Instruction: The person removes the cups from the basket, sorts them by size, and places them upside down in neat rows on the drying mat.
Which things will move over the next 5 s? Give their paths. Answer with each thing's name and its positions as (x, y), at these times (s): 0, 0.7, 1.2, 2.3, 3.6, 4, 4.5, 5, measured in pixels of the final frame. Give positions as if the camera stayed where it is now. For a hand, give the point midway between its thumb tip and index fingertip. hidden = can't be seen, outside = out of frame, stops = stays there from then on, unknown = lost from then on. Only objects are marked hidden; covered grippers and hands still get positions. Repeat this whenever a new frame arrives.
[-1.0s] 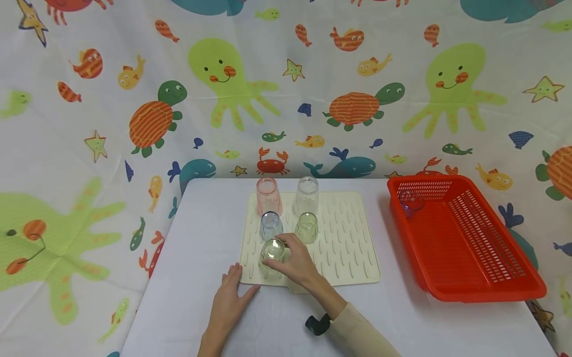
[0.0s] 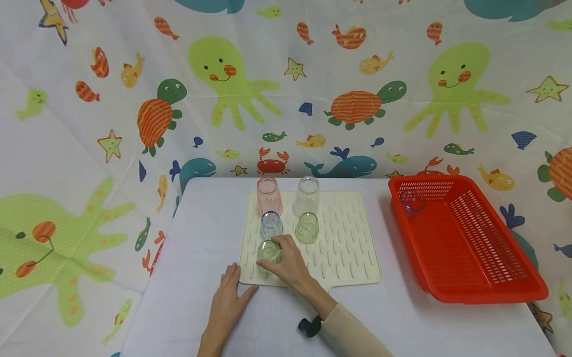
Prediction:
right hand: (258, 253) (258, 253) (261, 250) (280, 231) (360, 181) (382, 183) (404, 183) (415, 185)

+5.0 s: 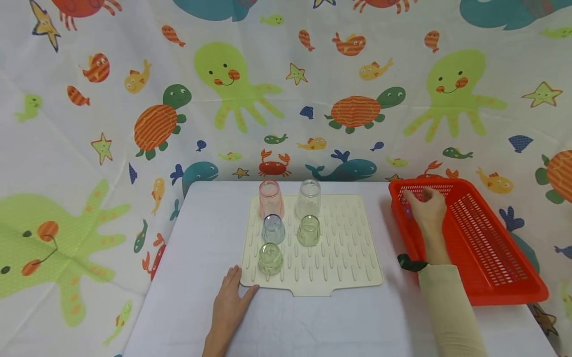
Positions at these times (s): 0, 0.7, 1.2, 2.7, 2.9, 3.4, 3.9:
blue transparent cup: (410, 204) (412, 206) (412, 204) (416, 203) (417, 201) (423, 197) (421, 190)
right hand: (414, 188) (415, 199) (410, 202) (415, 199) (417, 196) (423, 190) (421, 184)

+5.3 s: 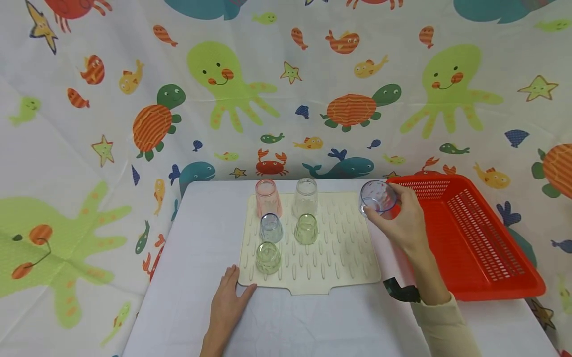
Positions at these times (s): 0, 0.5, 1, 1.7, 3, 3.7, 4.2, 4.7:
blue transparent cup: (377, 197) (355, 213) (341, 226) (331, 234) (320, 246) (316, 255) (315, 263) (314, 262)
right hand: (375, 198) (350, 216) (335, 229) (326, 238) (315, 248) (309, 258) (307, 265) (309, 264)

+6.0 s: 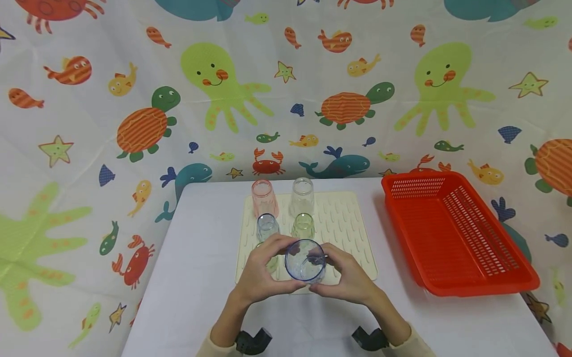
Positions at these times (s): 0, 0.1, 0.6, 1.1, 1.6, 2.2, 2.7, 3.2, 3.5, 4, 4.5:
blue transparent cup: (306, 261) (306, 262) (312, 269) (311, 271) (308, 273) (312, 260) (308, 256) stops
left hand: (298, 262) (296, 264) (291, 274) (297, 283) (304, 286) (274, 278) (246, 280) (239, 278) stops
right hand: (303, 272) (306, 273) (315, 272) (315, 266) (309, 263) (309, 255) (303, 252) (302, 249) (300, 250) stops

